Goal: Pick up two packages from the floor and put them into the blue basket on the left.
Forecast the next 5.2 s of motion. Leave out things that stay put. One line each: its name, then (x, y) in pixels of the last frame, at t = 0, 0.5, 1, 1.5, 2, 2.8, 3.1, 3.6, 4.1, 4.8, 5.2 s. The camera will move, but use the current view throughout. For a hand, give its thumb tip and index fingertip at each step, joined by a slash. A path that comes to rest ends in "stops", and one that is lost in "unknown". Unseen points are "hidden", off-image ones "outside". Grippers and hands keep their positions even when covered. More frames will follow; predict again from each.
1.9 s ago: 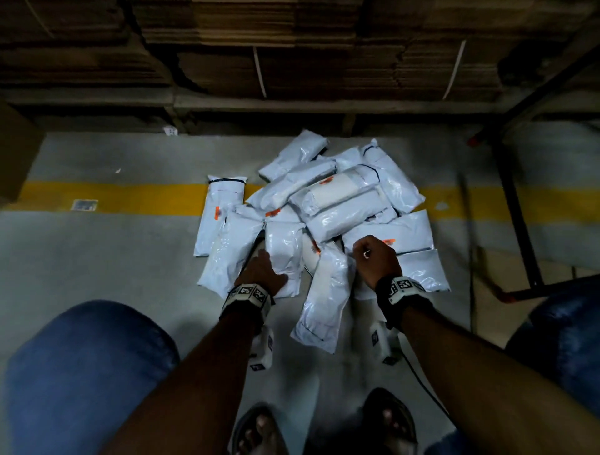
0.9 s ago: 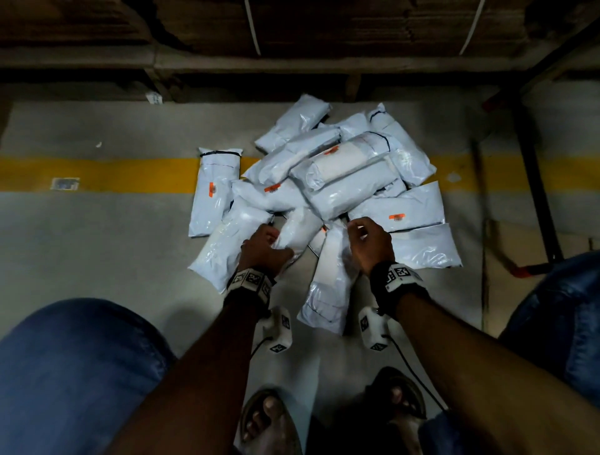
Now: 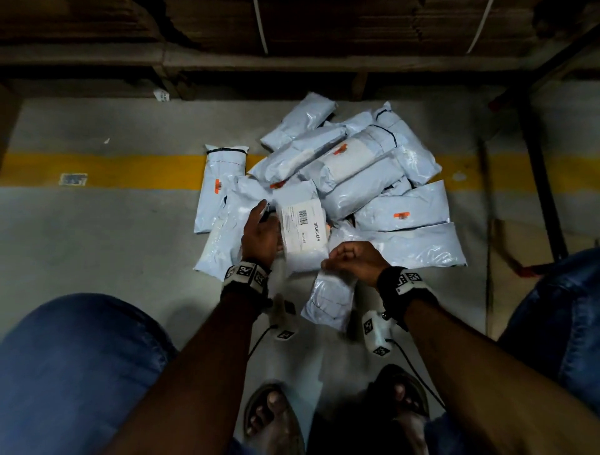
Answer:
short white package with barcode label: (302, 226) (292, 246) (290, 256) stops
long white package with orange sticker: (333, 284) (336, 276) (337, 279) (359, 237) (347, 267) stops
white package with black band and orange sticker: (227, 235) (227, 235) (227, 235) (227, 235) (227, 235) (233, 229) (240, 221) (243, 242) (242, 245) stops
left hand: (287, 217)/(284, 215) (281, 239)/(273, 221) (277, 251)/(268, 239) (284, 244)/(277, 236) (280, 238)/(284, 233) (259, 254)/(206, 234) (257, 244)/(224, 237) (228, 248)/(226, 248) (245, 245)/(228, 250) (294, 256)/(279, 246) (307, 267)/(276, 239)
right hand: (324, 269)/(330, 262) (366, 245)/(361, 231) (352, 249)/(358, 232) (366, 218)/(374, 210) (338, 320)/(332, 315) (355, 282)/(351, 274) (357, 284)/(351, 275) (351, 280)/(347, 269) (350, 283)/(348, 268) (363, 198)/(364, 206) (356, 230)/(365, 222)

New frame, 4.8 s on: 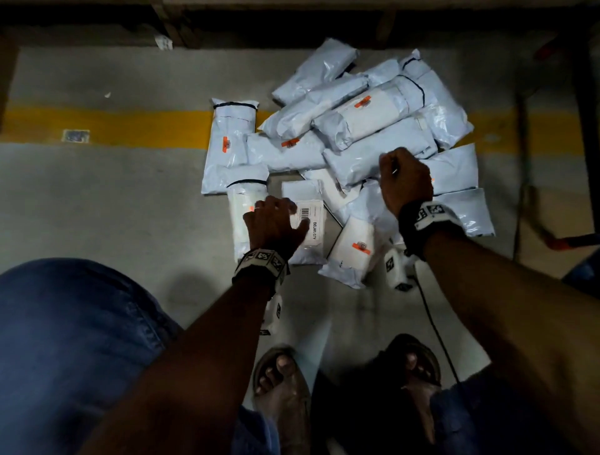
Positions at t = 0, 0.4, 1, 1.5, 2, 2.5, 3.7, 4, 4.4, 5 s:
long white package with orange sticker: (358, 236) (358, 236) (374, 225) (376, 223) (378, 221) (380, 223) hidden hidden hidden hidden
white package with black band and orange sticker: (247, 210) (247, 210) (253, 203) (255, 204) (258, 204) (285, 195) hidden hidden hidden hidden
left hand: (306, 220)/(291, 209) (320, 232)/(288, 203) (277, 218)/(218, 206) (278, 225)/(239, 223) (279, 223)/(235, 214) (304, 221)/(263, 203) unknown
right hand: (385, 156)/(385, 166) (374, 194)/(384, 185) (381, 180)/(383, 170) (369, 225)/(403, 209) (351, 244)/(397, 211) (350, 255)/(399, 212) unknown

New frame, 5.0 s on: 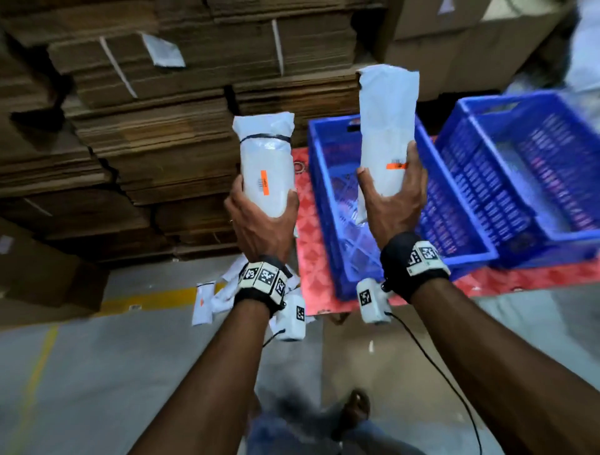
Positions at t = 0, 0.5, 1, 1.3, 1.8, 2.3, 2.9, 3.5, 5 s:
long white package with orange sticker: (387, 139) (449, 163) (408, 196) (402, 212) (399, 223) (402, 237) (404, 244) stops
white package with black band and orange sticker: (265, 167) (379, 148) (362, 199) (357, 214) (353, 218) (354, 225) (354, 245) (350, 248) (346, 247)
left hand: (295, 193)/(246, 179) (396, 176)/(356, 152) (375, 200)/(352, 182) (364, 210)/(348, 200) (362, 212)/(343, 197) (368, 219)/(360, 199) (369, 245)/(358, 217) (370, 246)/(352, 214) (368, 248)/(358, 213)
right hand: (366, 171)/(414, 146) (441, 183)/(472, 162) (407, 206)/(426, 187) (402, 216)/(422, 200) (406, 216)/(418, 197) (408, 227)/(402, 208) (405, 231)/(401, 210) (394, 232)/(396, 214) (406, 234)/(406, 201)

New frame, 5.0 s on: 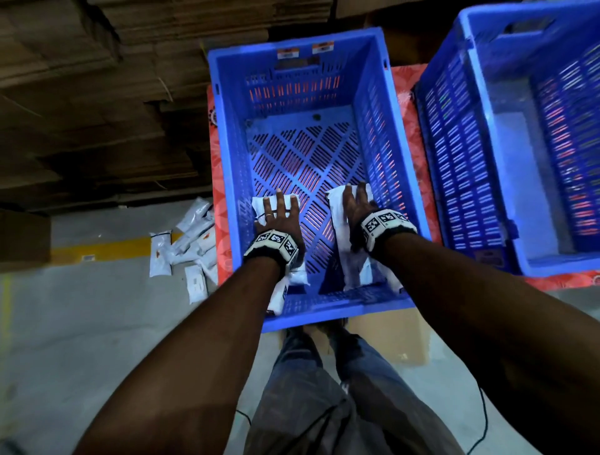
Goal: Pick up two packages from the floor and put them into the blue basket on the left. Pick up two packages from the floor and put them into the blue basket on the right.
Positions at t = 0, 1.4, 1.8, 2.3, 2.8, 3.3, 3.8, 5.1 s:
white package with black band and orange sticker: (279, 237) (257, 283) (257, 283) (257, 283) hidden hidden hidden hidden
plump white package with black band and orange sticker: hidden hidden (209, 239) (209, 239) (209, 239) (209, 239) (209, 239) (195, 245)
left hand: (299, 250)/(291, 199) (110, 379)/(110, 372) (54, 447)/(61, 439) outside outside outside (61, 277)/(43, 259) (177, 246)/(175, 243)
right hand: (348, 233)/(355, 185) (228, 280)/(237, 267) (141, 343)/(141, 329) (89, 361)/(100, 356) (70, 330)/(84, 327) (72, 297)/(84, 290) (120, 288)/(140, 269) (199, 252)/(206, 239)

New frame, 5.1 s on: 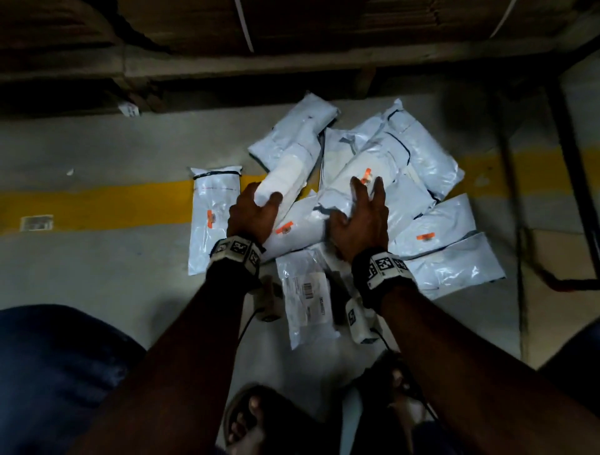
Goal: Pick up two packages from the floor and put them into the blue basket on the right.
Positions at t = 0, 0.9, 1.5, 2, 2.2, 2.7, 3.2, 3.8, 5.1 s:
short white package with barcode label: (307, 296) (307, 296) (298, 295) (301, 290) (301, 286) (332, 244) (340, 216) (345, 211) (397, 182)
white package with black band and shipping label: (289, 174) (276, 187) (278, 183) (287, 185) (286, 184) (283, 194) (275, 185) (288, 201) (229, 170)
plump white package with black band and orange sticker: (366, 175) (354, 205) (348, 217) stops
left hand: (282, 190)/(268, 186) (258, 215)/(230, 228) (275, 220)/(230, 192) (291, 224)/(242, 195) (292, 223)/(252, 194) (287, 229)/(254, 208) (286, 224)/(246, 199) (299, 237)/(260, 209) (275, 244)/(190, 194)
right hand: (336, 212)/(356, 178) (353, 247)/(364, 206) (286, 296)/(318, 271) (288, 317)/(329, 271) (287, 314)/(322, 275) (334, 257)/(353, 227) (326, 253)/(366, 204) (322, 245)/(377, 214) (377, 238)/(444, 185)

